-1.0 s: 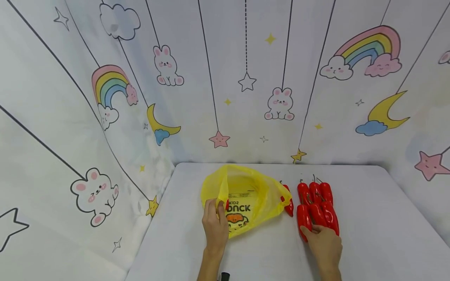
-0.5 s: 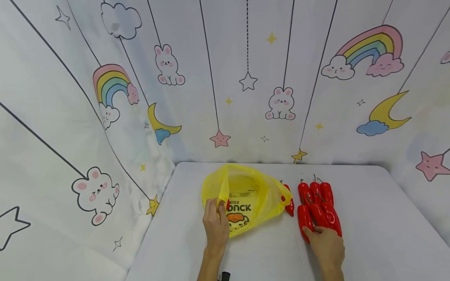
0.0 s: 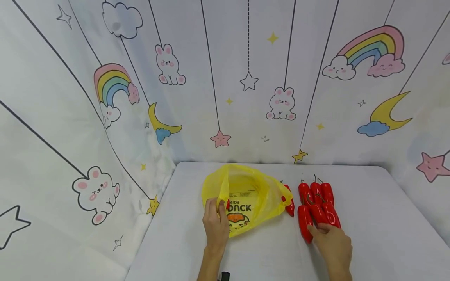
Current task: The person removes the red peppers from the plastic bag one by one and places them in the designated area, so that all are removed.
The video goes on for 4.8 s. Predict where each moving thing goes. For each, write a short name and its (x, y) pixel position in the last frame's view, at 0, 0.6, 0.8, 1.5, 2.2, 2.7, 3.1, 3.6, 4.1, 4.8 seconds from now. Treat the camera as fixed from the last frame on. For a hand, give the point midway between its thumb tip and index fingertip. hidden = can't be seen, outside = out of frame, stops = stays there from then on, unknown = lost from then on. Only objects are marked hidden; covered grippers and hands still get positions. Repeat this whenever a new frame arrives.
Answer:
right hand: (316, 230) (306, 213) (298, 208) (273, 192) (255, 187) (244, 190) (236, 194) (230, 200) stops

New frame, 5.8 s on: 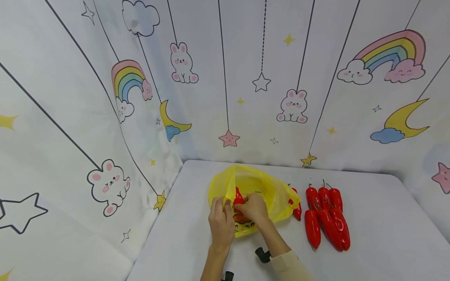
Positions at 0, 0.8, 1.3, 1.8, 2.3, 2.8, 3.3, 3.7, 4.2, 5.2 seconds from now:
red pepper: (239, 203) (247, 202) (251, 202) (262, 201) (275, 201) (288, 203) (300, 210) (307, 216) (306, 221) hidden
right hand: (240, 208) (251, 209) (255, 209) (266, 208) (280, 208) (292, 211) (305, 216) (311, 223) (310, 231) unknown

